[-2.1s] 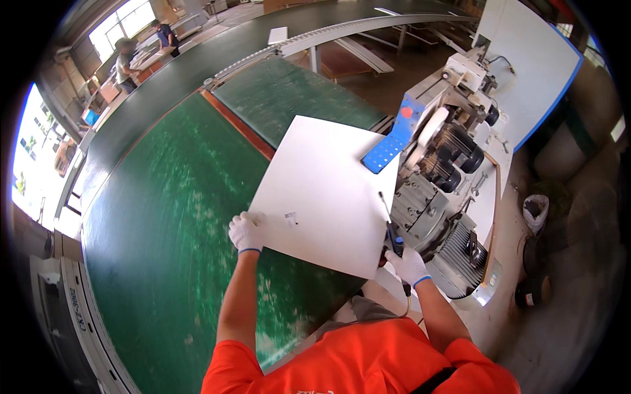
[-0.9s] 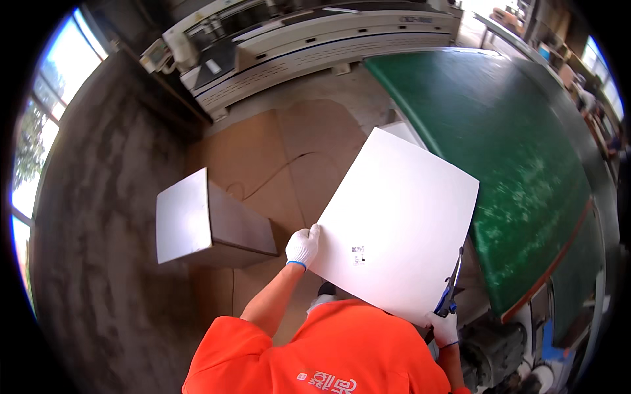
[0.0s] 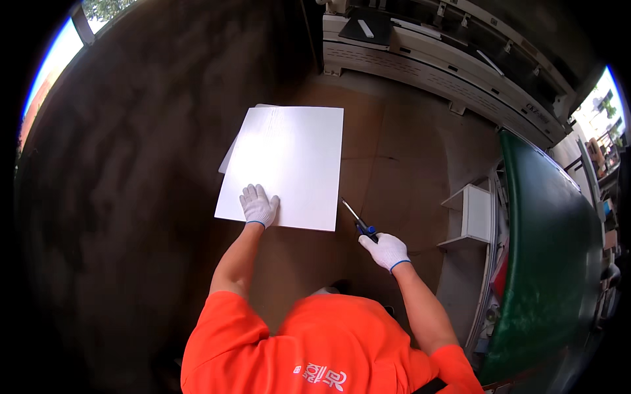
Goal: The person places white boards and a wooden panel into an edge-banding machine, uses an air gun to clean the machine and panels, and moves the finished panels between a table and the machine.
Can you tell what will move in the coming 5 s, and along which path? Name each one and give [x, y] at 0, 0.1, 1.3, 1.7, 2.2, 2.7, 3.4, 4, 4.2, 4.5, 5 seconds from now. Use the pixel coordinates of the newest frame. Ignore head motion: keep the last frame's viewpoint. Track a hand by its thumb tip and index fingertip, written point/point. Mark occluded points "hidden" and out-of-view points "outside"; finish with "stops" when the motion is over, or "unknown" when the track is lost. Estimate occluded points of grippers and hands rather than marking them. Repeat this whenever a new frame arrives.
blue and black air gun: [365, 229] [372, 234] [466, 374] [469, 393] [471, 392] stops
large white board: [286, 167] [294, 164] [367, 136] hidden hidden hidden hidden hidden hidden hidden hidden
left hand: [274, 198]/[257, 189] [292, 197]/[273, 183] [443, 307]/[457, 296] [494, 328]/[506, 319] [508, 330]/[516, 325] [510, 334]/[518, 330] stops
right hand: [363, 236]/[373, 243] [369, 245]/[382, 251] [460, 370]/[452, 372] [471, 392]/[467, 389] [472, 393]/[470, 388] stops

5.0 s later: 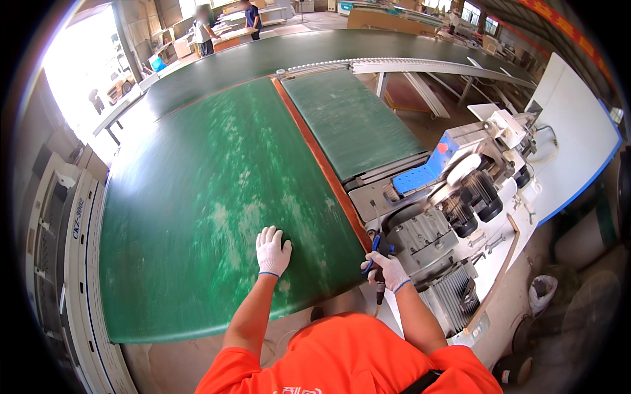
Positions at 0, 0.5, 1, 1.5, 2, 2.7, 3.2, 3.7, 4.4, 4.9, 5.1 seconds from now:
blue and black air gun: [376, 248] [375, 247] [377, 247] [376, 247] [373, 250] [375, 249] [416, 254] [385, 193] [408, 246] [401, 271] [409, 293]
large white board: [483, 110] [483, 110] [483, 110] [483, 110] [483, 110] [483, 110] [483, 110] [483, 110] [380, 110] [382, 221] [368, 271]
left hand: [287, 242]/[279, 232] [287, 242]/[279, 232] [288, 242]/[280, 232] [288, 245]/[280, 235] [293, 258]/[284, 248] [292, 232]/[284, 223] [294, 198]/[285, 188] [334, 163]/[326, 152] [317, 153]/[306, 155] [285, 246]/[271, 253] [276, 302]/[266, 313]
right hand: [374, 252]/[370, 258] [375, 252]/[369, 258] [375, 252]/[369, 258] [374, 252]/[369, 258] [370, 253]/[365, 260] [374, 254]/[368, 260] [409, 261]/[410, 274] [388, 204]/[400, 214] [402, 253]/[406, 268] [403, 284]/[405, 291] [410, 306]/[412, 310]

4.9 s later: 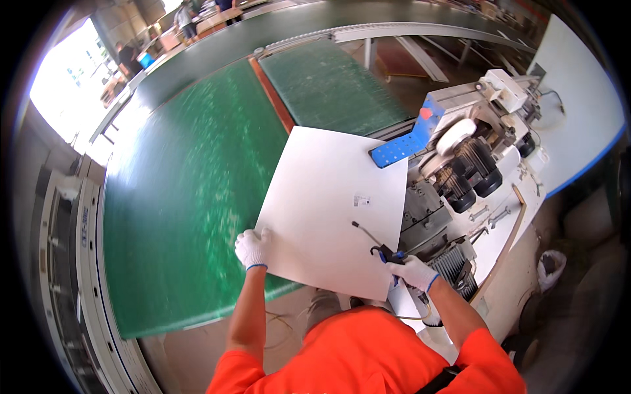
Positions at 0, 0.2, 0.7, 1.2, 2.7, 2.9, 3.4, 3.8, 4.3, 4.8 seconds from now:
blue and black air gun: [386, 253] [396, 277] [357, 331] outside outside outside [323, 337] [356, 297] [327, 251] [328, 247]
large white board: [332, 209] [330, 261] outside outside outside outside hidden hidden hidden hidden
left hand: [266, 231]/[254, 238] [261, 288]/[253, 298] [256, 393]/outside outside outside outside [291, 345]/[291, 344] [279, 291]/[275, 287] [265, 238]/[257, 231] [255, 220]/[249, 215]
right hand: [387, 267]/[392, 275] [396, 291]/[399, 296] [366, 341]/[373, 341] outside outside outside [329, 349]/[340, 345] [352, 308]/[359, 310] [322, 261]/[327, 267] [325, 257]/[329, 263]

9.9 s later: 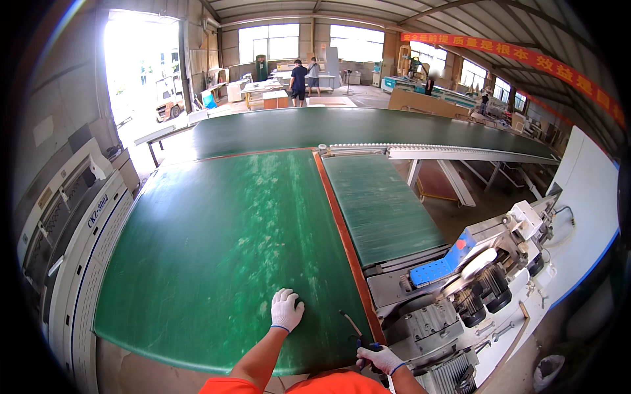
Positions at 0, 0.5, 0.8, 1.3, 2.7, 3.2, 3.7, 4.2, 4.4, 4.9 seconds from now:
blue and black air gun: [364, 342] [363, 343] [362, 343] [364, 343] [388, 353] [403, 367] [386, 371] [381, 371] [379, 371] [386, 366]
left hand: [301, 303]/[296, 297] [300, 303]/[295, 297] [300, 303]/[295, 297] [301, 302]/[296, 295] [325, 296]/[320, 287] [376, 298]/[367, 281] [360, 290]/[352, 274] [340, 286]/[332, 272] [333, 285]/[326, 273] [349, 287]/[338, 269]
right hand: [359, 350]/[359, 356] [358, 351]/[358, 358] [358, 351]/[358, 357] [359, 351]/[359, 357] [381, 356]/[380, 365] [395, 372]/[393, 379] [380, 378]/[382, 381] [375, 377]/[377, 381] [373, 377]/[376, 382] [379, 372]/[381, 377]

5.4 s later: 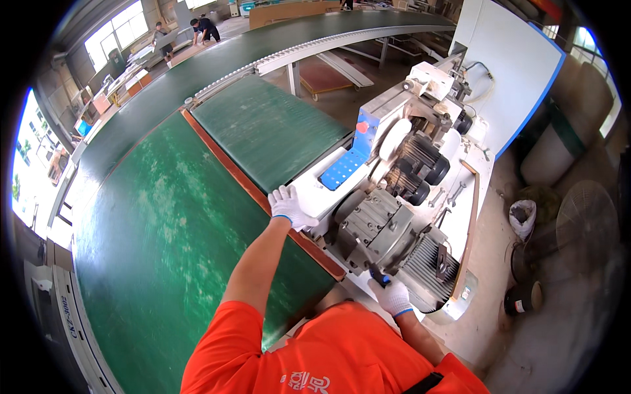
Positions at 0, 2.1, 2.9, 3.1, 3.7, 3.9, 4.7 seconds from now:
blue and black air gun: [378, 275] outside outside outside [331, 279] [321, 271] [321, 259]
left hand: [314, 223]/[289, 187] outside outside outside [254, 329]/[229, 329] [239, 311]/[216, 309] [232, 281]/[215, 276]
right hand: [368, 284]/[378, 281] outside outside outside [329, 289]/[331, 292] [318, 280]/[319, 283] [316, 261]/[315, 266]

